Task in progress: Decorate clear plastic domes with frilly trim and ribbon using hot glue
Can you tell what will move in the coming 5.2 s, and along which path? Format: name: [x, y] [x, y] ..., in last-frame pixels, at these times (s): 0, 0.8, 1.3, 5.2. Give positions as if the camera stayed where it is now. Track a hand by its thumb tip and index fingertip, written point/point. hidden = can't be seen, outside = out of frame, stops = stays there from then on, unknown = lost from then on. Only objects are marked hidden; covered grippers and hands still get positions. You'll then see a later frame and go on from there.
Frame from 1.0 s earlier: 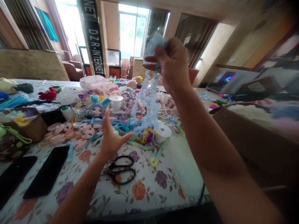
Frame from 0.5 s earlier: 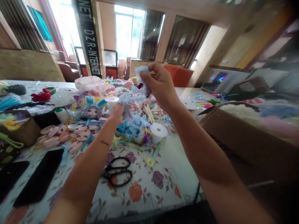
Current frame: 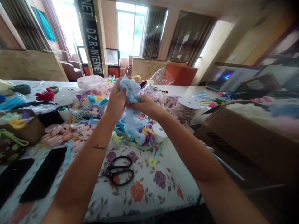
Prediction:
light blue frilly trim: [132, 103] [134, 91] [153, 88] [281, 111]
right hand: [125, 102]/[129, 104] [137, 97]/[144, 84] [141, 86]/[144, 91] unknown

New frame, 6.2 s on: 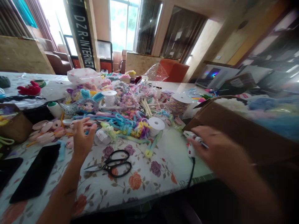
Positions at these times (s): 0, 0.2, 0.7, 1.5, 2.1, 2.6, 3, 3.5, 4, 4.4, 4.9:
yellow frilly trim: [140, 128] [140, 128] [140, 128] [142, 125] [147, 119] [151, 93] [146, 106] [152, 98] [149, 104] stops
plastic dome with doll face and green frills: [104, 134] [104, 134] [109, 136] [108, 134] [107, 133] [106, 129] [106, 129] [106, 129] [106, 129] [107, 132] [99, 127]
left hand: [95, 124]/[90, 118] [107, 134]/[100, 122] [112, 142]/[106, 129] [111, 141]/[103, 128] [111, 140]/[102, 128] [107, 138]/[97, 127] [119, 133]/[121, 129] [109, 126]/[104, 118] [105, 135]/[95, 124] [113, 140]/[104, 127] [105, 137]/[91, 125]
right hand: [178, 142]/[178, 138] [156, 144]/[158, 141] [152, 134]/[157, 137] [145, 131]/[138, 129] [148, 113]/[151, 113] [156, 78]/[159, 81] [148, 92]/[152, 94] [158, 86]/[161, 88] unknown

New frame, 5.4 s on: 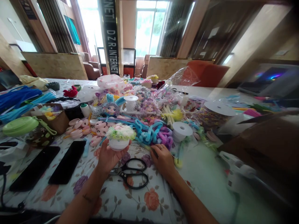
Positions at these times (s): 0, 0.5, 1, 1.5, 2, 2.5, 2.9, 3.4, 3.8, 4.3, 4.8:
plastic dome with doll face and green frills: [120, 137] [133, 145] [141, 149] [142, 150] [129, 144] [132, 141] stops
black smartphone: [68, 162] [68, 162] [68, 162] [68, 162] [71, 158] [58, 159] [128, 171] [143, 166] [143, 166] [142, 164] [141, 160]
left hand: [109, 137]/[119, 130] [130, 158]/[127, 136] [136, 161]/[127, 144] [107, 147]/[101, 138] [79, 160]/[61, 155] [70, 153]/[46, 151] [131, 163]/[132, 154] [131, 155]/[133, 148] [134, 156]/[131, 146] [135, 155]/[133, 144] [133, 149]/[133, 140]
right hand: [152, 149]/[150, 148] [130, 163]/[131, 144] [138, 164]/[141, 143] [138, 164]/[140, 146] [134, 146]/[137, 139] [147, 147]/[145, 144] [140, 159]/[135, 148] [150, 156]/[143, 158] [150, 157]/[144, 157] [149, 157]/[142, 156] [139, 193]/[137, 161]

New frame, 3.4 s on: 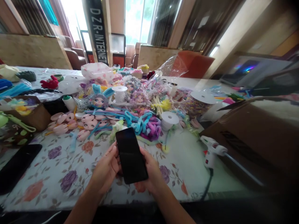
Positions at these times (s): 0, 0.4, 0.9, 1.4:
left hand: [120, 145]/[123, 138] [123, 146]/[121, 137] [123, 145]/[122, 135] [122, 139]/[122, 131]
right hand: [138, 145]/[132, 147] [138, 146]/[133, 146] [138, 145]/[132, 145] [127, 180]/[126, 150]

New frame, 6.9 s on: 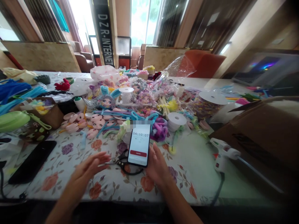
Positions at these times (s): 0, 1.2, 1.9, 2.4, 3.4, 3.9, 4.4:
black smartphone: [139, 144] [53, 158] [66, 150] [66, 146] [72, 151] stops
short light blue ribbon scrap: [84, 141] [84, 141] [84, 141] [84, 141] [83, 129] hidden hidden
left hand: [99, 162]/[101, 155] [51, 167]/[52, 165] [50, 157]/[53, 156] [78, 153]/[54, 147] [80, 126]/[78, 127] unknown
right hand: [151, 141]/[140, 141] [142, 154]/[134, 148] [152, 153]/[145, 148] [151, 153]/[145, 149] [151, 155]/[145, 151] [153, 156]/[147, 152] [169, 152]/[167, 148]

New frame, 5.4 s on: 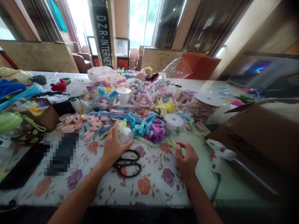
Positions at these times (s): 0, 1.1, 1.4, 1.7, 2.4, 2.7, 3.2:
plastic dome with doll face and green frills: [124, 133] [136, 140] [136, 141] [133, 143] [134, 143] [138, 141] [138, 147]
left hand: [131, 140]/[118, 122] [134, 152]/[125, 128] [127, 141]/[124, 130] [121, 140]/[124, 132] [125, 139]/[123, 134] [128, 144]/[132, 143] [137, 164]/[137, 161]
right hand: [180, 145]/[176, 144] [134, 150]/[137, 137] [133, 151]/[138, 138] [138, 148]/[134, 141] [141, 147]/[135, 141] [139, 151]/[139, 137] [149, 158]/[140, 138]

